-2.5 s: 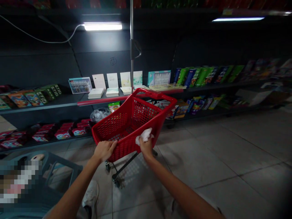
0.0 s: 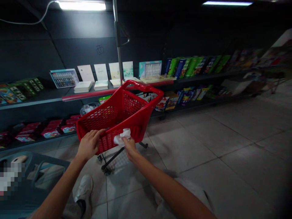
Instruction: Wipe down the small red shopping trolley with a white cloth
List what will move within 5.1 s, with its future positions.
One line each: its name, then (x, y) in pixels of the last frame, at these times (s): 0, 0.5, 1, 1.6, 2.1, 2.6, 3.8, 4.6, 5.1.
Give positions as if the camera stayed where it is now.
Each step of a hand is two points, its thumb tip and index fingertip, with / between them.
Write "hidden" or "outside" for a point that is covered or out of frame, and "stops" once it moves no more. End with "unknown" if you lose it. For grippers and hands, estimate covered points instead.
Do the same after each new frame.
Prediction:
small red shopping trolley: (119, 120) (118, 121) (114, 124) (109, 126) (106, 128) (107, 128) (105, 127) (104, 127) (99, 125)
white cloth: hidden (152, 106) (154, 102) (136, 112) (127, 112) (133, 91) (131, 126) (136, 119) (123, 125)
left hand: (100, 138)/(104, 131) (104, 135)/(100, 137) (89, 132)/(90, 133) (107, 133)/(106, 130) (104, 134)/(100, 133) (101, 134)/(98, 134) (100, 135)/(96, 133) (100, 133)/(98, 132) (115, 136)/(116, 127)

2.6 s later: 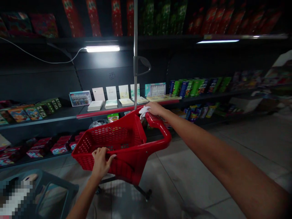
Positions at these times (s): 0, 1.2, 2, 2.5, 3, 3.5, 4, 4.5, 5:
small red shopping trolley: (119, 148) (117, 146) (117, 147) (115, 145) (112, 149) (113, 147) (116, 151) (121, 155) (122, 151)
white cloth: (144, 111) (147, 149) (150, 141) (139, 147) (157, 130) (144, 136) (156, 131) (152, 131) (181, 123)
left hand: (113, 154)/(110, 153) (113, 155)/(109, 153) (113, 153)/(111, 152) (130, 158)/(131, 148) (140, 165)/(134, 155) (118, 168)/(120, 169) (96, 172)/(103, 179) (80, 171)/(88, 177) (69, 162)/(76, 153)
right hand: (148, 107)/(145, 107) (152, 155)/(144, 149) (156, 137)/(154, 140) (145, 144)/(143, 146) (169, 130)/(161, 125) (156, 133)/(148, 128) (169, 123)/(171, 119) (158, 134)/(153, 131) (196, 122)/(194, 120)

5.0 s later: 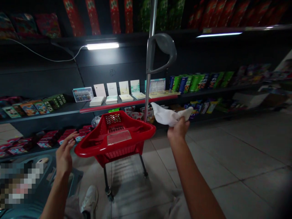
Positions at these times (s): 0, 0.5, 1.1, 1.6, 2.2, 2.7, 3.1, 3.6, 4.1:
small red shopping trolley: (117, 137) (117, 134) (114, 135) (109, 136) (111, 132) (113, 132) (115, 133) (117, 132) (116, 129)
white cloth: (170, 115) (149, 107) (138, 122) (124, 128) (110, 137) (106, 133) (131, 131) (152, 125) (122, 139)
left hand: (74, 142)/(79, 137) (124, 137)/(124, 131) (107, 139)/(111, 133) (88, 138)/(96, 132) (70, 133)/(73, 127) (111, 140)/(115, 135) (108, 138)/(110, 134) (105, 136)/(109, 132) (108, 135)/(111, 131)
right hand: (182, 113)/(181, 112) (147, 111)/(150, 105) (136, 126)/(136, 119) (123, 131)/(122, 129) (118, 139)/(108, 134) (113, 140)/(105, 132) (135, 133)/(130, 127) (150, 131)/(152, 127) (119, 142)/(119, 134)

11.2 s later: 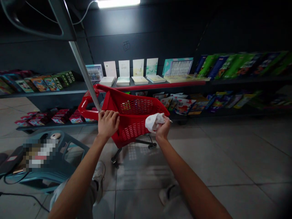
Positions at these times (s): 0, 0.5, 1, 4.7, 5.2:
small red shopping trolley: (129, 116) (125, 115) (122, 118) (122, 124) (126, 127)
white cloth: hidden (143, 120) (151, 126) hidden (160, 120)
left hand: (118, 117)/(119, 114) (115, 118)/(114, 117) (106, 116)/(106, 116) (115, 128)/(112, 135) (116, 128)/(112, 135)

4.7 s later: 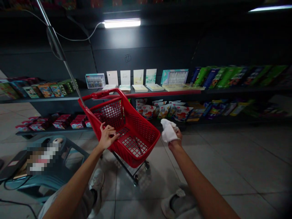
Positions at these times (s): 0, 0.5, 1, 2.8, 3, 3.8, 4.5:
small red shopping trolley: (125, 129) (129, 132) (133, 135) (130, 139) (128, 137) stops
white cloth: hidden (161, 126) (159, 129) hidden (124, 124) (121, 126) (125, 126)
left hand: (119, 133)/(115, 139) (119, 133)/(115, 139) (119, 133)/(116, 139) (111, 127)/(110, 117) (122, 135)/(121, 119) (120, 134)/(119, 123) (116, 127)/(119, 119)

